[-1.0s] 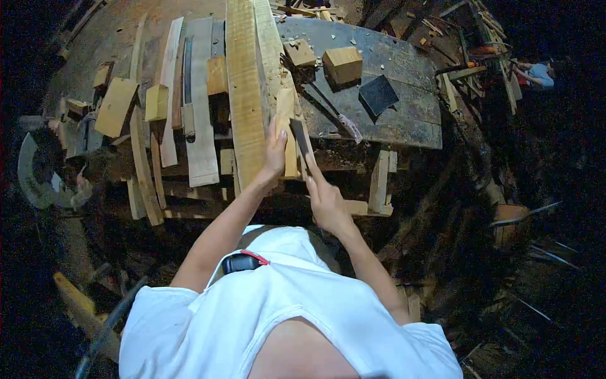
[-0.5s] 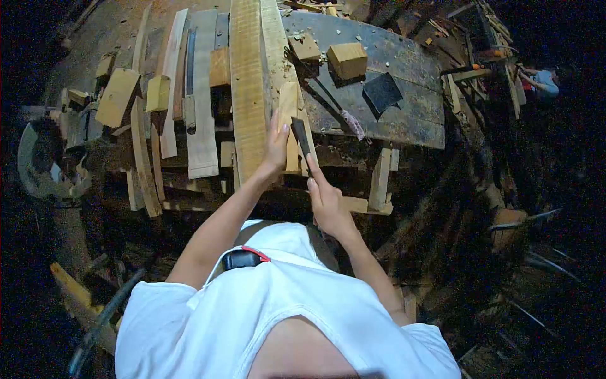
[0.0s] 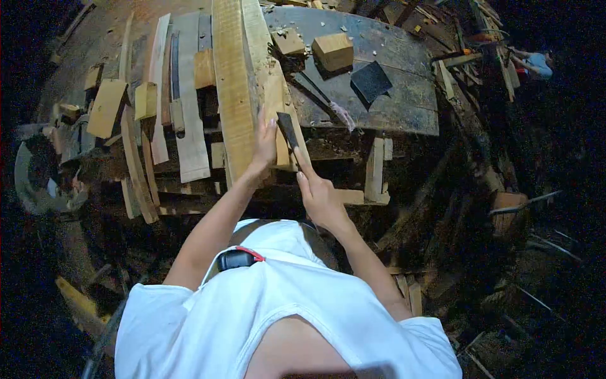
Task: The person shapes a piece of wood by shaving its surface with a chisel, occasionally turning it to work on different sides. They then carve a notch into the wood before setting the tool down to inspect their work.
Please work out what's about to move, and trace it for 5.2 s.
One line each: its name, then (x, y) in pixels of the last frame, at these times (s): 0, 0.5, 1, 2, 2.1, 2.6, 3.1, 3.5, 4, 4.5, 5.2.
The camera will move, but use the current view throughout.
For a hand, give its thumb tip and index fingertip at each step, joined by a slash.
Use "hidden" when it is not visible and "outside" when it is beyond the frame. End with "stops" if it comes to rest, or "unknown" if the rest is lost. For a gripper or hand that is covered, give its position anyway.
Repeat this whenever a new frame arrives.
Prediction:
dark steel chisel: (290, 137) (287, 105) (289, 112) (289, 121) (287, 95) (285, 84) (283, 117) (280, 138) (281, 119) (281, 141) (279, 101)
short pale wood piece: (276, 120) (274, 118) (274, 117) (274, 118) (275, 119) (274, 118) (270, 115) stops
left hand: (271, 117)/(265, 104) (270, 115)/(266, 102) (265, 109)/(261, 94) (270, 114)/(267, 102) (272, 115)/(267, 103) (268, 112)/(265, 100) (258, 109)/(260, 102) (258, 111)/(272, 115) (257, 110)/(270, 110) (253, 111)/(257, 103) (260, 109)/(266, 102)
right hand: (301, 177)/(301, 150) (292, 140)/(292, 118) (297, 143)/(298, 122) (299, 156)/(297, 134) (292, 125)/(292, 105) (289, 108)/(291, 92) (294, 157)/(293, 130) (296, 179)/(295, 149) (290, 152)/(289, 126) (294, 172)/(291, 146) (286, 130)/(286, 109)

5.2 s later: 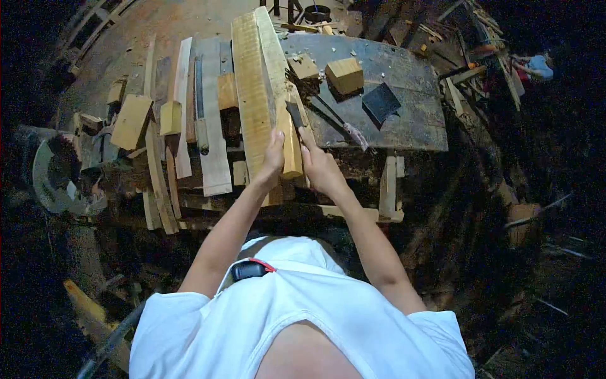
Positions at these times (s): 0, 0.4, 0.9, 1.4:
dark steel chisel: (297, 121) (302, 126) (308, 146) (307, 130)
right hand: (304, 148)/(304, 129) (310, 154)/(309, 133) (316, 171)/(315, 151) (314, 160)/(312, 145)

